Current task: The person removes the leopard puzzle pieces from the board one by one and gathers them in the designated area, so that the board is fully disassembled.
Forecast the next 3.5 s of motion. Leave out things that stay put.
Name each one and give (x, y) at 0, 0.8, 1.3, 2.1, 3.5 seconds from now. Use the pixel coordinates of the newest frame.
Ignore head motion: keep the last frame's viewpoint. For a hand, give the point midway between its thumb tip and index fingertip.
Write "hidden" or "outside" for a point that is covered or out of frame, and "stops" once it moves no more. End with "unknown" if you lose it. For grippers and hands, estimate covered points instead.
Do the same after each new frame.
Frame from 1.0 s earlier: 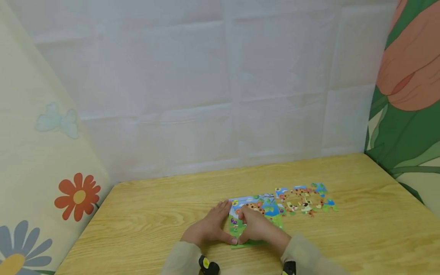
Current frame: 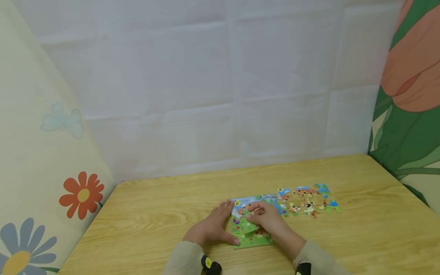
green grass corner puzzle piece: (248, 225) (273, 220) (287, 222) (297, 228) (296, 224)
right hand: (232, 212) (256, 210) (270, 212) (279, 220) (272, 206)

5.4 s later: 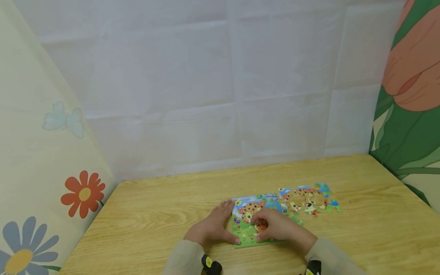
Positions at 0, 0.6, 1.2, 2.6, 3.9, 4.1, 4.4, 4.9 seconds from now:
leopard body puzzle piece: (261, 229) (260, 229) (260, 228) (270, 225) (309, 225) (314, 224) (319, 224) (322, 226)
right hand: (238, 230) (240, 230) (239, 229) (249, 212) (287, 212) (292, 211) (297, 211) (298, 213)

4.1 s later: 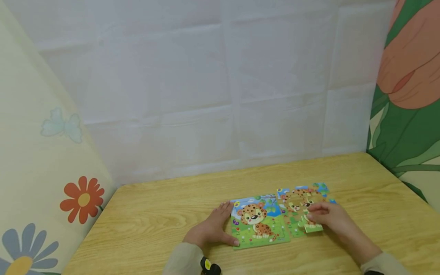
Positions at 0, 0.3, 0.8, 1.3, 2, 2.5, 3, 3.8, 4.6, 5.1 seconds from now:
right hand: (291, 212) (295, 212) (297, 214) (298, 214) (298, 214) (291, 202) (278, 201) (256, 215) (253, 226) (253, 227)

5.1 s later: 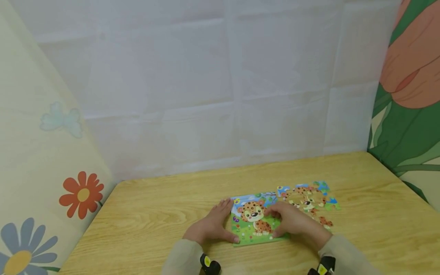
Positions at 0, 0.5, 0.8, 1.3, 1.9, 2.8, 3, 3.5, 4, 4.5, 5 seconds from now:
leopard tail corner puzzle piece: (275, 225) (275, 225) (275, 225) (277, 227) (279, 226) (307, 216) (315, 217) (334, 219) (344, 222) stops
right hand: (253, 224) (252, 223) (254, 226) (253, 219) (261, 213) (283, 200) (290, 201) (308, 204) (319, 207) stops

